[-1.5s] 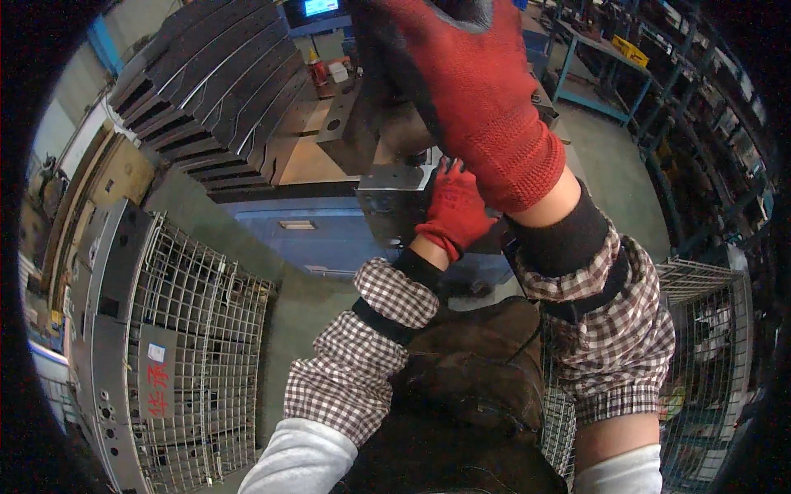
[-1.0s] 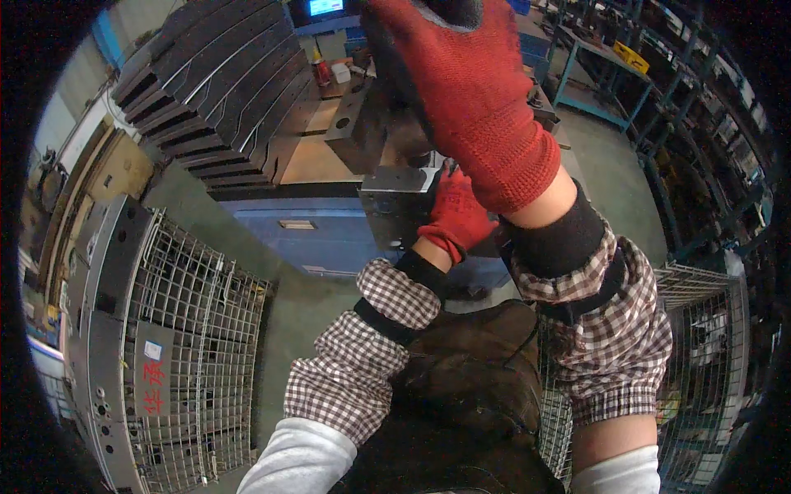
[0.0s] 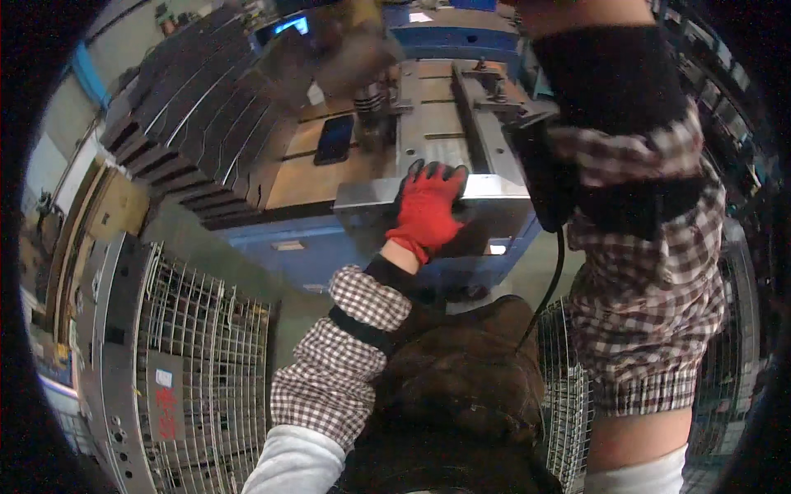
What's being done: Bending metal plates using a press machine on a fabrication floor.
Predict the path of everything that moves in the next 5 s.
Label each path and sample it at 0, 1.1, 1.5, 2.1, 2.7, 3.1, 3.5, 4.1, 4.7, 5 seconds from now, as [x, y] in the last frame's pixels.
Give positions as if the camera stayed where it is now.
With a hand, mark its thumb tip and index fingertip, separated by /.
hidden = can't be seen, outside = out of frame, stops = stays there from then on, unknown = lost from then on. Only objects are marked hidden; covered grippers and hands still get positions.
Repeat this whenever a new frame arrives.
bent metal plate with holes: [435, 216] [423, 252] [429, 212] [427, 207] [437, 210] [429, 204] [421, 207] [414, 208] stops
swing-arm tapping machine head: [352, 27] [343, 18] [343, 18] [343, 18] [351, 12] [361, 10] [363, 55] [360, 92] [346, 92] [348, 99]
left hand: [469, 212]/[459, 162] [373, 262]/[401, 247] [428, 272]/[439, 254] [472, 230]/[463, 154] [470, 212]/[465, 162] [471, 213]/[467, 169] [473, 215]/[467, 167] [473, 212]/[472, 168] [468, 211]/[465, 175] [468, 209]/[464, 176]

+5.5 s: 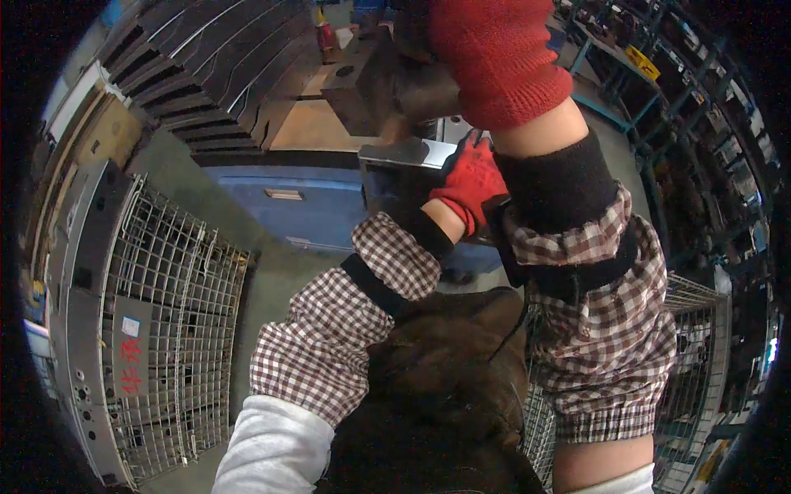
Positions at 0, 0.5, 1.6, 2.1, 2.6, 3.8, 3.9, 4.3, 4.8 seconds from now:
swing-arm tapping machine head: [415, 47] [416, 47] [420, 45] [420, 45] [420, 45] [420, 45] [420, 45] [438, 40] [419, 40]
left hand: [503, 184]/[500, 150] [507, 178]/[507, 141] [512, 192]/[509, 148] [520, 192]/[518, 145] [508, 188]/[506, 146] [510, 186]/[507, 143] [515, 190]/[510, 146] [512, 194]/[512, 154] [506, 191]/[501, 158]

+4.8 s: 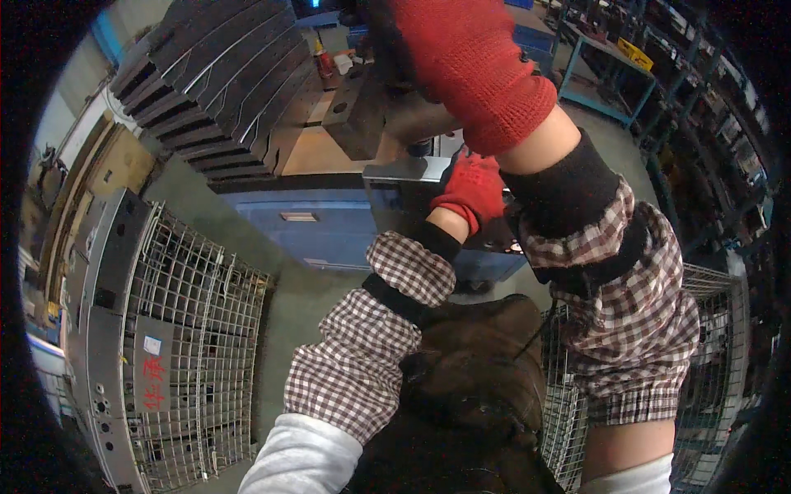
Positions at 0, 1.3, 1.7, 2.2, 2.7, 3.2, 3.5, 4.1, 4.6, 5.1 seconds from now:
bent metal plate with holes: [438, 194] [417, 198] [469, 203] stops
swing-arm tapping machine head: [398, 72] [371, 47] [490, 1] [587, 16] [591, 60] [581, 80] [581, 84] stops

